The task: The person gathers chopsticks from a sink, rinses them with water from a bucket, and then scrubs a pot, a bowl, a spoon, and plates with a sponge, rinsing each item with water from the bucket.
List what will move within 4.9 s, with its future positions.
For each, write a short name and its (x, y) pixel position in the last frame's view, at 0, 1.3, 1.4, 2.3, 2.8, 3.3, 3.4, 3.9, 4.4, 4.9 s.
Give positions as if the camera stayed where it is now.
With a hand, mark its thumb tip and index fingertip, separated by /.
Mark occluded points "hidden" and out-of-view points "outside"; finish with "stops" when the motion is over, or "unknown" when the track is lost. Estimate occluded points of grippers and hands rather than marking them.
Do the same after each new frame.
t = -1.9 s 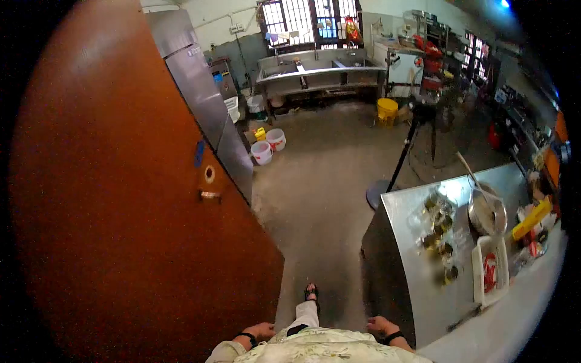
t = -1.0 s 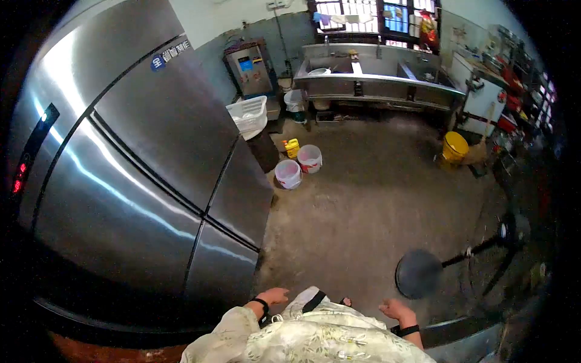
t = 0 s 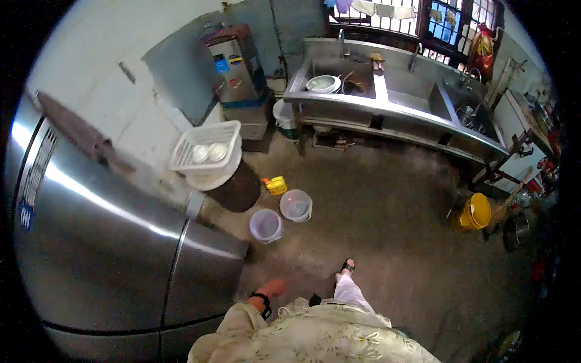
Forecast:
bundle of wooden chopsticks: hidden (366, 90) (366, 90) (367, 113) (363, 114) (361, 115) (363, 113) (360, 97) (356, 93) (361, 114)
left hand: (286, 287)/(288, 277) (332, 90)/(332, 89) (339, 78)/(339, 77) (319, 97)/(313, 95) (317, 104)/(314, 103) (316, 108)/(316, 104) (313, 110)/(311, 111) (323, 79)/(325, 82) (355, 88)/(353, 92) (345, 86)/(344, 89)
right hand: (386, 325)/(386, 323) (386, 102)/(385, 99) (378, 83)/(378, 79) (362, 107)/(370, 107) (356, 107)/(359, 106) (358, 106)/(361, 108) (358, 104)/(361, 106) (354, 86)/(352, 89) (354, 80)/(351, 82) (358, 106)/(362, 107)

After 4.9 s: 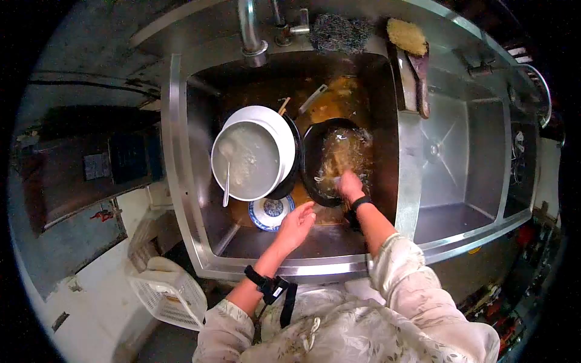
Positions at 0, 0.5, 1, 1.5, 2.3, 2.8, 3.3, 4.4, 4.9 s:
bundle of wooden chopsticks: (346, 177) (351, 172) (329, 187) (325, 212) (341, 244) (353, 242) (366, 226) (317, 244) (335, 237)
left hand: (313, 214)/(310, 200) (312, 208)/(311, 197) (330, 202)/(328, 218) (329, 245)/(331, 259) (351, 274)/(359, 268) (324, 263)/(344, 258) (310, 241)/(323, 228) (265, 275)/(261, 271) (270, 260)/(266, 257)
right hand: (341, 177)/(348, 167) (342, 174)/(344, 168) (323, 185)/(317, 187) (335, 157)/(329, 159) (385, 177)/(355, 170) (403, 177)/(380, 173) (381, 201)/(364, 199) (300, 244)/(304, 237) (325, 243)/(336, 235)

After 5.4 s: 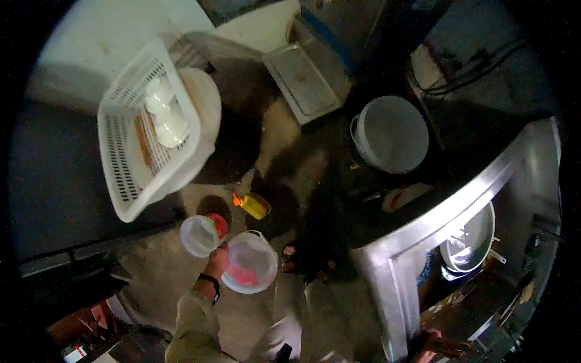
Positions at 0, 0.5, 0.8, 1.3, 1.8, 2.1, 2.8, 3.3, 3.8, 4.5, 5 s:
bundle of wooden chopsticks: (445, 347) (423, 337) (420, 343) (422, 342) (426, 338) (421, 337) (426, 329) outside outside outside (466, 318)
translucent plastic bucket with red label: (248, 263) (291, 140) (299, 92) (306, 74) stops
left hand: (228, 254)/(226, 243) (270, 169)/(267, 166) (286, 114)/(286, 114) (285, 82)/(273, 76) outside outside (407, 238)/(424, 172) (442, 289)/(470, 258) (438, 296)/(451, 273) (441, 297)/(452, 275) (441, 295)/(456, 272)
right hand: (434, 333)/(427, 331) (419, 335)/(421, 327) (422, 338)/(426, 333) (426, 334)/(428, 331) (431, 328)/(423, 327) (423, 331)/(418, 330) (425, 338)/(430, 331) (427, 362)/(433, 359) outside outside (455, 327)/(459, 321)

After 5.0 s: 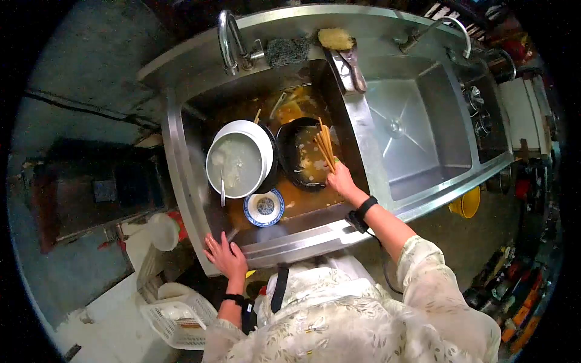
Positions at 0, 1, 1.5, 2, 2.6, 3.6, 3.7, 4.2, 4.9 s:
bundle of wooden chopsticks: (328, 152) (312, 159) (305, 158) (271, 145) (284, 164) (302, 194) (298, 199) (294, 218) (286, 209)
left hand: (232, 241)/(222, 230) (234, 235)/(221, 223) (307, 141)/(304, 137) (243, 124)/(253, 128) (261, 148)/(254, 141) (238, 183)/(258, 186) (234, 196)/(254, 194) (234, 206)/(256, 205) (242, 206)/(241, 206)
right hand: (328, 171)/(328, 162) (322, 169)/(325, 160) (311, 164)/(308, 174) (335, 174)/(332, 172) (321, 175)/(315, 166) (318, 202)/(321, 197) (315, 200)/(317, 191) (302, 227)/(309, 225) (298, 215)/(305, 212)

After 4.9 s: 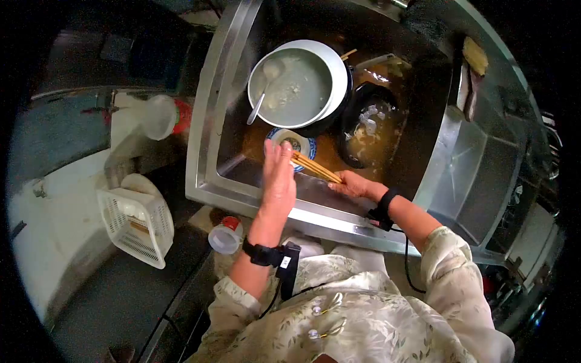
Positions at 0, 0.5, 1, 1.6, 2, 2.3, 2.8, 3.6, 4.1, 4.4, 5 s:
bundle of wooden chopsticks: (320, 171) (337, 180) (329, 180) (347, 180) (348, 184) (447, 179) (444, 184) stops
black clay pot: (368, 125) (368, 125) (368, 125) (368, 125) (368, 125) (368, 125) (349, 127) (364, 130) (373, 142) (377, 146) (299, 174)
left hand: (284, 143)/(276, 139) (256, 136)/(262, 126) (291, 143)/(294, 133) (314, 117)/(309, 123) (387, 121)/(385, 127) (352, 139)/(353, 147) (317, 157)/(310, 154) (356, 138)/(350, 122) (364, 146)/(370, 106) (360, 167)/(372, 110) (271, 215)/(261, 199)
right hand: (328, 184)/(335, 185) (352, 184)/(352, 184) (342, 183)/(341, 184) (372, 191)/(366, 184) (384, 194)/(384, 180) (466, 175)/(466, 168) (456, 188)/(471, 169) (451, 186)/(459, 168) (476, 160)/(495, 144) (480, 121)/(503, 109) (470, 94)/(482, 84)

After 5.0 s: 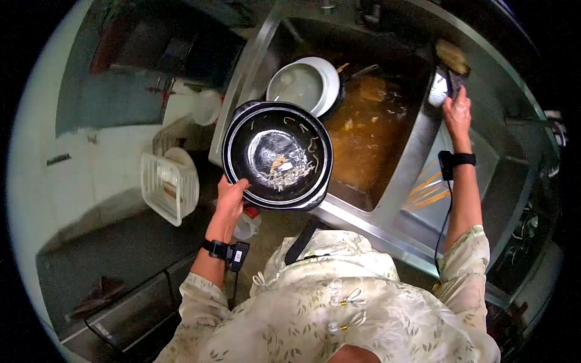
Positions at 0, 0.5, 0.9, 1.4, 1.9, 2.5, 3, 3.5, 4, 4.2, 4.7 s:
black clay pot: (278, 155) (267, 162) (267, 163) (268, 162) (273, 161) (271, 169) (262, 176) (260, 174) (316, 142) (341, 134) (357, 133)
metal scraper with wooden handle: (456, 89) (392, 125) (290, 180) (287, 186) (261, 179) (297, 176) (452, 83) (452, 77) (453, 84) stops
yellow-brown loofah sponge: (452, 56) (352, 91) (251, 144) (259, 142) (261, 142) (275, 151) (269, 158) (271, 154) (344, 127) (358, 130) (358, 149)
left hand: (247, 177)/(244, 166) (245, 192)/(242, 183) (245, 195)/(243, 190) (244, 194)/(244, 186) (248, 194)/(247, 190) (250, 199)/(248, 188) (244, 204)/(243, 199) (243, 203)/(241, 198) (282, 160)/(283, 148) (315, 135)/(314, 120) (340, 133)/(339, 112)
right hand: (449, 94)/(463, 84) (407, 150)/(399, 126) (306, 195)/(292, 182) (296, 200)/(287, 189) (271, 195)/(263, 184) (318, 201)/(305, 180) (447, 100)/(455, 88) (433, 90)/(446, 73) (341, 157)/(331, 125) (355, 141)/(357, 115) (361, 149)/(365, 144)

